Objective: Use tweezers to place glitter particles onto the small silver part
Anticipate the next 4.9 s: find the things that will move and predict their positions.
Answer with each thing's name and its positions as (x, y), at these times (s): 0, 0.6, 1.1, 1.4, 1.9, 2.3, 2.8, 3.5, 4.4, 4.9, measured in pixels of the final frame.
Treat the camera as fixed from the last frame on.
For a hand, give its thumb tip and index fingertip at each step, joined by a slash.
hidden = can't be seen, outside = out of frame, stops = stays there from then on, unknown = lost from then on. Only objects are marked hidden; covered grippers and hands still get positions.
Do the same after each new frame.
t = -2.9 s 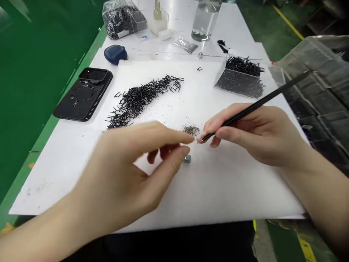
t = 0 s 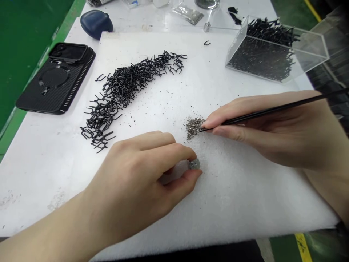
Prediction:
black tweezers: (273, 110) (275, 105) (265, 131) (263, 135) (261, 134) (271, 100) (267, 105) (267, 105) (257, 131) (252, 135)
right hand: (211, 132)/(207, 127) (216, 137)/(213, 135) (221, 163)/(214, 159) (218, 164)/(213, 163) (219, 160)/(212, 160) (215, 132)/(214, 129) (214, 131)/(212, 132) (218, 132)/(218, 130) (219, 163)/(215, 156) (218, 163)/(212, 158)

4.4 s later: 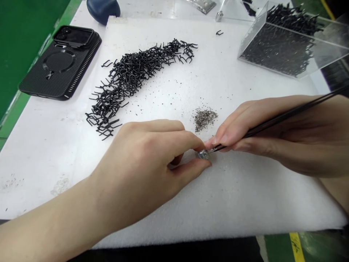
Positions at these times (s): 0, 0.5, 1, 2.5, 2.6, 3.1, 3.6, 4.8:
black tweezers: (278, 119) (273, 122) (273, 120) (275, 122) (275, 122) (276, 122) (331, 111) (258, 137)
left hand: (200, 156)/(198, 155) (200, 154)/(197, 153) (199, 157)/(197, 156) (199, 155)/(199, 155) (199, 156)/(199, 156) (199, 155)/(198, 155) (198, 155)/(198, 155) (205, 165)/(198, 155)
right hand: (230, 155)/(228, 146) (229, 154)/(226, 147) (228, 153)/(227, 143) (231, 157)/(228, 149) (232, 158)/(229, 150) (230, 154)/(227, 149) (252, 100)/(248, 95) (145, 57)/(138, 59)

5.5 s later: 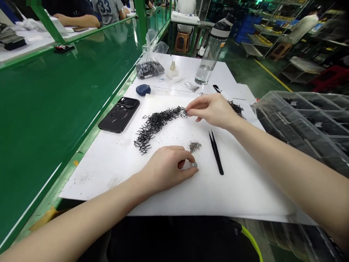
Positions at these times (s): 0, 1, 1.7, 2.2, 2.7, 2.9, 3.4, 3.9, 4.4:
small silver metal part: (194, 165) (195, 165) (194, 164) (195, 164) (201, 161) (198, 157) (195, 147) stops
black U-shaped plastic piece: hidden hidden (189, 110) (212, 111) (213, 139) (207, 139) (208, 144) (205, 145) (204, 146)
left hand: (195, 169)/(193, 166) (196, 169)/(194, 167) (194, 167)/(193, 166) (198, 168)/(195, 166) (207, 167)/(207, 159) (204, 165)/(204, 153) (199, 155)/(198, 145) stops
right hand: (187, 110)/(187, 110) (191, 118)/(191, 112) (187, 110)/(186, 108) (211, 112)/(211, 112) (212, 144)/(213, 135) (210, 145)/(210, 140) (208, 151)/(212, 133) (205, 150)/(215, 133) (205, 151)/(214, 136)

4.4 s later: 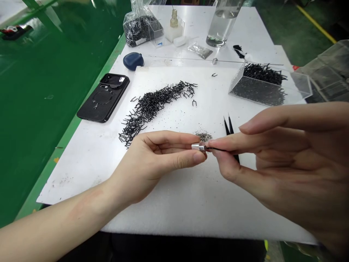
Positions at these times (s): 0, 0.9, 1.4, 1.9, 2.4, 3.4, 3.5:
small silver metal part: (199, 147) (201, 157) (200, 156) (199, 155) (192, 145) (203, 173) (203, 173)
black U-shaped plastic piece: (215, 149) (214, 160) (214, 160) (213, 159) (232, 133) (226, 140) (230, 138)
left hand: (206, 158)/(201, 141) (204, 168)/(202, 150) (203, 166)/(201, 151) (204, 164)/(200, 151) (199, 149)/(198, 134) (206, 196)/(238, 148) (203, 189)/(234, 144)
right hand: (215, 155)/(236, 133) (215, 162)/(233, 160) (213, 162)/(226, 162) (216, 162)/(225, 156) (226, 142)/(265, 106) (226, 143)/(249, 110) (225, 145)/(255, 106)

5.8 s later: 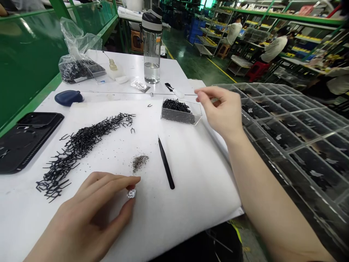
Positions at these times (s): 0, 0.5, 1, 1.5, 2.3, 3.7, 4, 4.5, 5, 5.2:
black tweezers: (166, 164) (166, 164) (171, 136) (174, 137) (174, 141) stops
left hand: (128, 199)/(135, 180) (133, 199)/(135, 193) stops
right hand: (198, 96)/(192, 97) (155, 155)/(153, 151) (151, 148)/(145, 152) (152, 159)/(149, 154) (153, 161)/(150, 156) stops

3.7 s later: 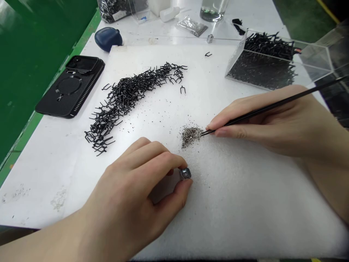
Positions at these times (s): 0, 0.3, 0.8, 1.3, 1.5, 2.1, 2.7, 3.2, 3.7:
black tweezers: (275, 105) (276, 104) (272, 103) (271, 108) (271, 108) (268, 106) (267, 109) (261, 117) (249, 138)
right hand: (213, 135)/(212, 127) (211, 134)/(211, 127) (212, 133)/(213, 127) (212, 135)/(213, 129) (211, 135)/(213, 128) (209, 136)/(211, 129) (211, 135)/(213, 129) (210, 143)/(214, 141) (208, 170)/(203, 164)

